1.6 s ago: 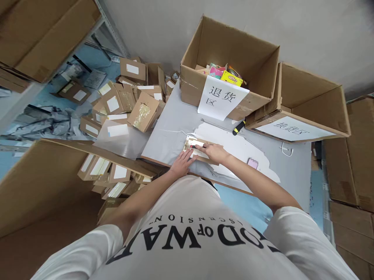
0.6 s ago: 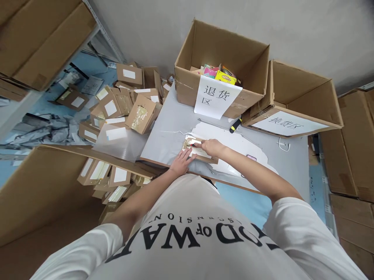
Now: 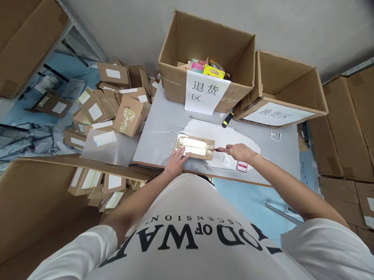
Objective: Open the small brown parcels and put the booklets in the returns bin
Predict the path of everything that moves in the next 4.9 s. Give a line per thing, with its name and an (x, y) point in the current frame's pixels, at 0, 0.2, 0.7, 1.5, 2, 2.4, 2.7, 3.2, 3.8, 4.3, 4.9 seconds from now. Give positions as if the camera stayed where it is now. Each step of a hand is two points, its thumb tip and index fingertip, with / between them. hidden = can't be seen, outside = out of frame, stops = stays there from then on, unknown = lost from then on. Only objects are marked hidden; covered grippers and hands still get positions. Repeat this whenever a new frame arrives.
red and black utility knife: (223, 150) (226, 150) (243, 154) (240, 156) (237, 154) (235, 154) (233, 162) (240, 167) (229, 155) (229, 154) (232, 153)
left hand: (183, 167)/(190, 153) (183, 168)/(190, 153) (185, 164)/(189, 153) (193, 159)/(193, 137) (192, 158)/(193, 137) (193, 158)/(193, 137) (193, 158)/(193, 137) (194, 160)/(193, 137) (184, 142)/(180, 132) (176, 132)/(180, 133) (172, 132)/(178, 133)
right hand: (232, 152)/(218, 148) (236, 154)/(221, 149) (239, 162)/(232, 153) (224, 160)/(223, 153) (224, 163)/(223, 155) (225, 166)/(223, 156) (223, 173)/(220, 163) (232, 173)/(232, 164) (217, 158)/(221, 152) (214, 156)/(221, 149) (219, 143)/(216, 138)

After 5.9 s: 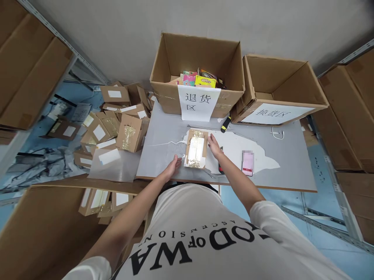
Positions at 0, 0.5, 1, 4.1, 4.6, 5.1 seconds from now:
left hand: (176, 155)/(183, 158) (180, 141)/(191, 146) (179, 158)/(195, 156) (197, 163)/(190, 140) (193, 164)/(191, 148) (193, 174)/(192, 157)
right hand: (209, 136)/(210, 133) (211, 147)/(202, 147) (193, 136)/(195, 141) unknown

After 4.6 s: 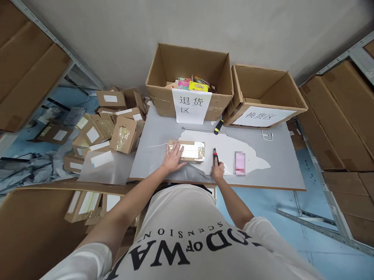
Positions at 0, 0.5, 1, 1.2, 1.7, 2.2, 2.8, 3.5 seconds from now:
red and black utility knife: (216, 159) (210, 158) (207, 163) stops
left hand: (186, 164)/(184, 148) (186, 174)/(185, 157) (186, 176)/(185, 157) (185, 177)/(185, 158) (181, 169)/(182, 154) (168, 162)/(170, 144) (164, 162)/(169, 144) (186, 159)/(179, 160)
right hand: (214, 167)/(216, 158) (210, 157)/(214, 148) (190, 151)/(188, 142) (191, 145)/(191, 143) (197, 137)/(197, 131) (191, 160)/(193, 152) (196, 174)/(191, 167) (188, 156)/(188, 160)

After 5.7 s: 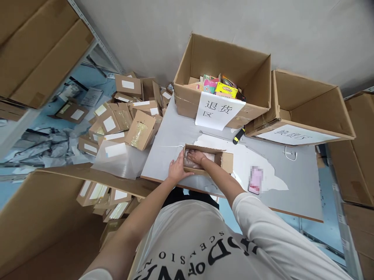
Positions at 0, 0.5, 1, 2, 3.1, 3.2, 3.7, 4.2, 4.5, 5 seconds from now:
pink booklet: (193, 161) (194, 161) (206, 168) (202, 177) (212, 172) (215, 173) (212, 179) (214, 179) (219, 182) (227, 180)
translucent white wrapping bag: (195, 160) (198, 162) (214, 183) (199, 214) (125, 189) (120, 187) (120, 187) (120, 187) (120, 187) hidden
left hand: (193, 174)/(183, 151) (194, 172)/(183, 151) (193, 175)/(183, 152) (194, 173)/(196, 162) unknown
right hand: (193, 160)/(187, 160) (195, 163)/(193, 162) (220, 156)/(217, 150) (209, 176)/(212, 166) (220, 175)/(221, 167) (221, 175)/(222, 167) (224, 181)/(221, 177) (224, 184)/(219, 172) (229, 186)/(224, 175) (239, 184)/(232, 174)

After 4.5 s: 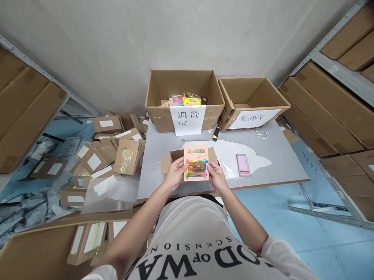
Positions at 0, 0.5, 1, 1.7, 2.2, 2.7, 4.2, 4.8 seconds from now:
pink booklet: (196, 163) (204, 162) (198, 156) (198, 160) (202, 160) (194, 157) (197, 153) (205, 100)
left hand: (190, 165)/(190, 157) (197, 171)/(196, 166) (199, 166)/(201, 160) (192, 166)/(191, 159) (201, 172)/(200, 159) (192, 167)/(195, 160) (174, 156)/(186, 156) (183, 167)/(181, 160)
right hand: (207, 166)/(203, 161) (215, 163)/(211, 159) (204, 175)/(199, 163) (210, 166)/(204, 162) (206, 171)/(202, 163) (205, 166)/(207, 152) (208, 160)/(206, 152) (211, 111)/(213, 102)

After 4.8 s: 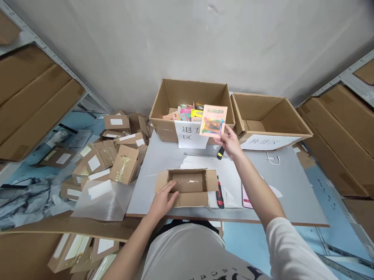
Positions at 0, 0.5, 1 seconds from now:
pink booklet: (213, 121) (199, 112) (201, 111)
left hand: (178, 194)/(177, 183) (168, 199)/(165, 187) (160, 197)/(155, 185)
right hand: (219, 134)/(222, 123) (201, 114)/(200, 111) (212, 114)/(214, 107)

